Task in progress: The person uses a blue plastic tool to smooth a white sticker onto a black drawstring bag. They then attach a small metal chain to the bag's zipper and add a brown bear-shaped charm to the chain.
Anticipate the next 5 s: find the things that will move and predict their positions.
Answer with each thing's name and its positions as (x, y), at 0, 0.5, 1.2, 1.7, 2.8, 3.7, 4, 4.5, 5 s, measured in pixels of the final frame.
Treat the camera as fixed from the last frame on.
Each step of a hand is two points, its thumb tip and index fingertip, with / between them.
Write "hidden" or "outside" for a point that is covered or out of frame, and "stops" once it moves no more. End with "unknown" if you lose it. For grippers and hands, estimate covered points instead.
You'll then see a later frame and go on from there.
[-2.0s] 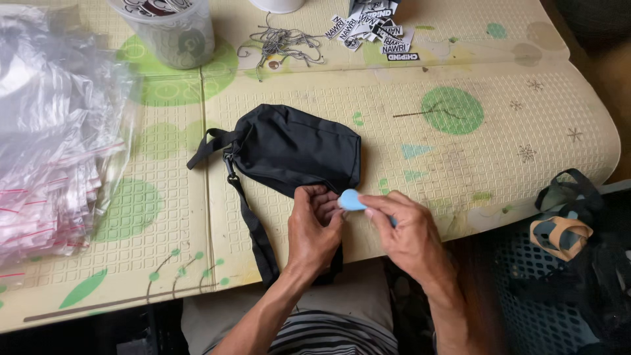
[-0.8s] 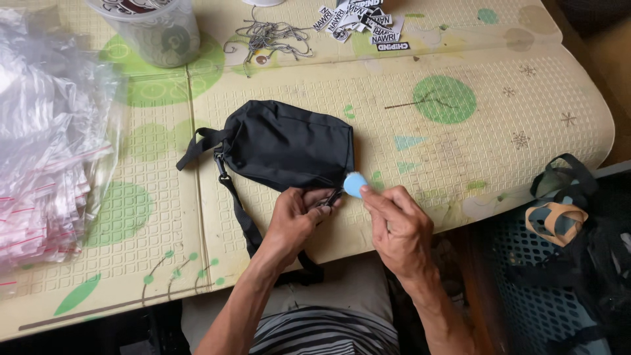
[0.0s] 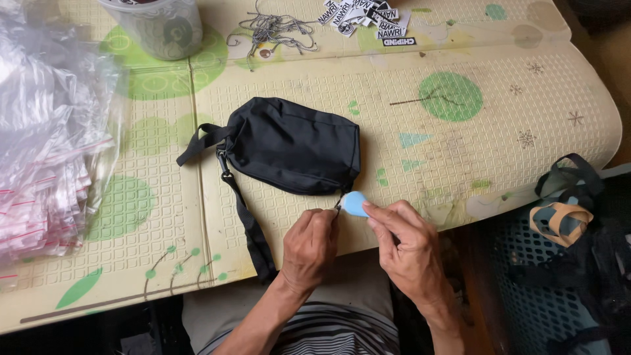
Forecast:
light blue plastic brush: (363, 208) (382, 184) (356, 214) (357, 212) (368, 139) (398, 150) (398, 144) (390, 184) (361, 240)
left hand: (333, 215)/(334, 213) (333, 223)/(336, 221) (329, 220)/(331, 229) (323, 211)/(315, 202) (348, 195)/(332, 190) (366, 147)/(362, 148) (353, 140)/(350, 143) (347, 133)/(350, 137) (352, 132)/(341, 146)
right hand: (373, 219)/(363, 202) (391, 196)/(380, 190) (366, 221)/(353, 209) (368, 225)/(360, 208) (376, 149)/(367, 138) (400, 164)/(401, 137) (399, 161)/(400, 136) (391, 189)/(375, 164) (371, 248)/(349, 233)

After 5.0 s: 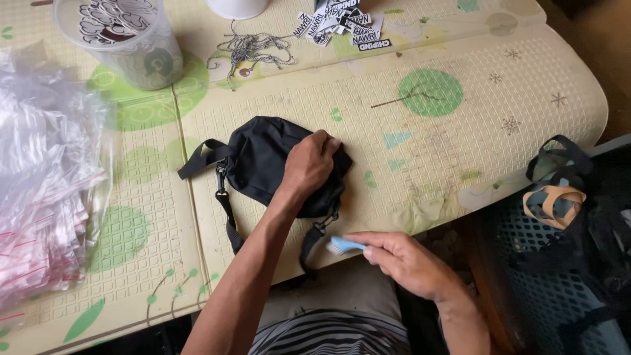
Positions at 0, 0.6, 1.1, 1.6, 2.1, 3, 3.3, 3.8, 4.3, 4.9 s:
black sling bag with white printed patch: (286, 166) (386, 161) (283, 157) (277, 159) (274, 162) (268, 158) (268, 160) (273, 162) stops
light blue plastic brush: (353, 246) (405, 247) (367, 144) (267, 148) (216, 124) (224, 189) (236, 208) (254, 198) (253, 173) (283, 208)
left hand: (335, 141)/(326, 155) (402, 209)/(397, 175) (200, 150)/(209, 149) (225, 171)/(216, 166) (214, 171)/(212, 163) (209, 181)/(201, 160) (207, 181)/(201, 160) (219, 178)/(219, 160) (226, 175)/(221, 159) (239, 178)/(220, 159)
right hand: (364, 253)/(342, 240) (415, 205)/(403, 208) (360, 157)/(373, 164) (255, 154)/(256, 149) (217, 137)/(219, 135) (226, 179)/(219, 185) (241, 200)/(238, 207) (260, 192)/(252, 196) (264, 170)/(253, 171) (290, 202)/(276, 205)

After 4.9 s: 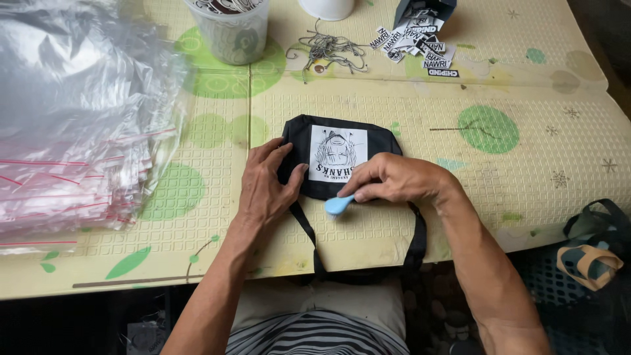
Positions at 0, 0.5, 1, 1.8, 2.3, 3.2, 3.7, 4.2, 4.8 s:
light blue plastic brush: (344, 202) (366, 133) (367, 189) (399, 133) (404, 177) (415, 193) (383, 177) (328, 119) (351, 107)
left hand: (304, 165)/(291, 143) (311, 171)/(290, 144) (315, 172)/(293, 144) (316, 174)/(293, 145) (317, 172)/(292, 144) (298, 158)/(294, 145) (333, 145)/(337, 132) (329, 139)/(333, 136) (331, 138)/(331, 133)
right hand: (353, 198)/(338, 198) (375, 137)/(366, 129) (378, 186)/(361, 183) (412, 143)/(401, 136) (420, 179)/(406, 175) (424, 206)/(417, 196) (392, 189)/(383, 175) (339, 116)/(329, 113) (364, 108)/(352, 104)

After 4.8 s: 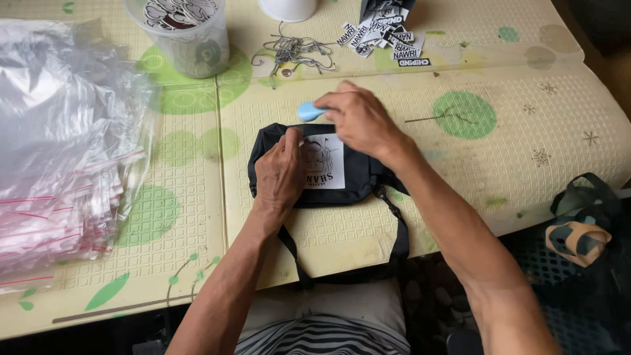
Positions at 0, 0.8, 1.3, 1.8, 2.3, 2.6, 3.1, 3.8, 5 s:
light blue plastic brush: (315, 110) (300, 208) (447, 202) (401, 225) (378, 186) (295, 253) (277, 215) (342, 209) (363, 191)
left hand: (300, 144)/(299, 139) (301, 133)/(302, 135) (309, 137)/(301, 129) (315, 169)/(301, 174) (313, 157)/(306, 163) (313, 155)/(306, 164) (309, 153)/(304, 166) (313, 160)/(306, 170) (317, 155)/(323, 151)
right hand: (329, 111)/(317, 108) (309, 227)/(298, 214) (444, 210)/(450, 191) (403, 239)/(404, 217) (381, 201)/(379, 180) (305, 258)/(291, 242) (282, 219)/(276, 202) (346, 227)/(341, 205) (376, 213)/(366, 194)

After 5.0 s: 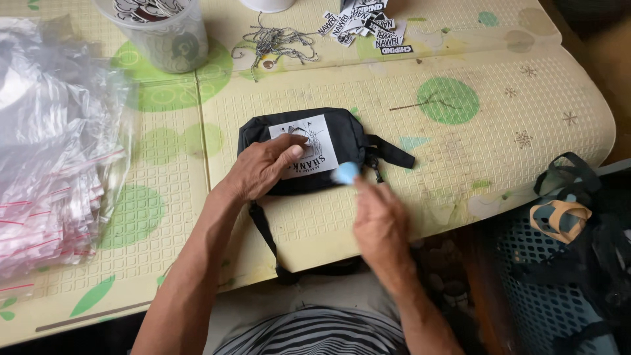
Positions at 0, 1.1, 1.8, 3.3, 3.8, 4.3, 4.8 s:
light blue plastic brush: (349, 177) (302, 186) (428, 118) (426, 130) stops
left hand: (302, 144)/(309, 141) (274, 130)/(306, 118) (316, 204)/(312, 166) (301, 160)/(297, 163) (301, 125)/(300, 148) (276, 100)/(304, 140) (269, 99)/(302, 137)
right hand: (365, 200)/(354, 182) (313, 200)/(304, 187) (427, 133)/(431, 119) (243, 190)/(252, 189) (243, 188)/(255, 182) (246, 184)/(252, 182) (246, 182)/(254, 175)

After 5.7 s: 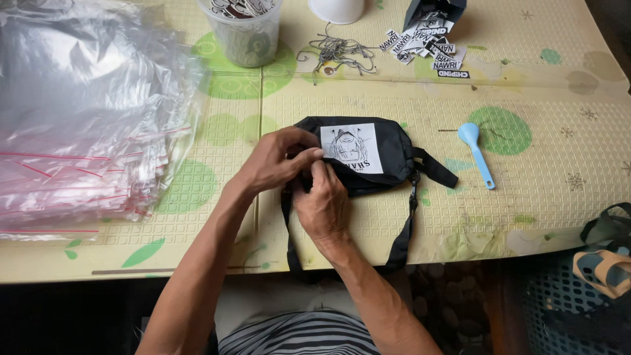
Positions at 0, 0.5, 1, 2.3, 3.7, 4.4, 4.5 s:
left hand: (322, 155)/(321, 146) (281, 164)/(288, 151) (287, 172)/(301, 160) (368, 178)/(368, 176) (386, 178)/(372, 169) (379, 173)/(370, 169) (380, 180)/(370, 171)
right hand: (293, 175)/(305, 174) (288, 177)/(302, 170) (301, 175)/(308, 178) (406, 194)/(415, 196) (392, 196)/(412, 149) (401, 172)/(409, 156) (402, 170)/(410, 159)

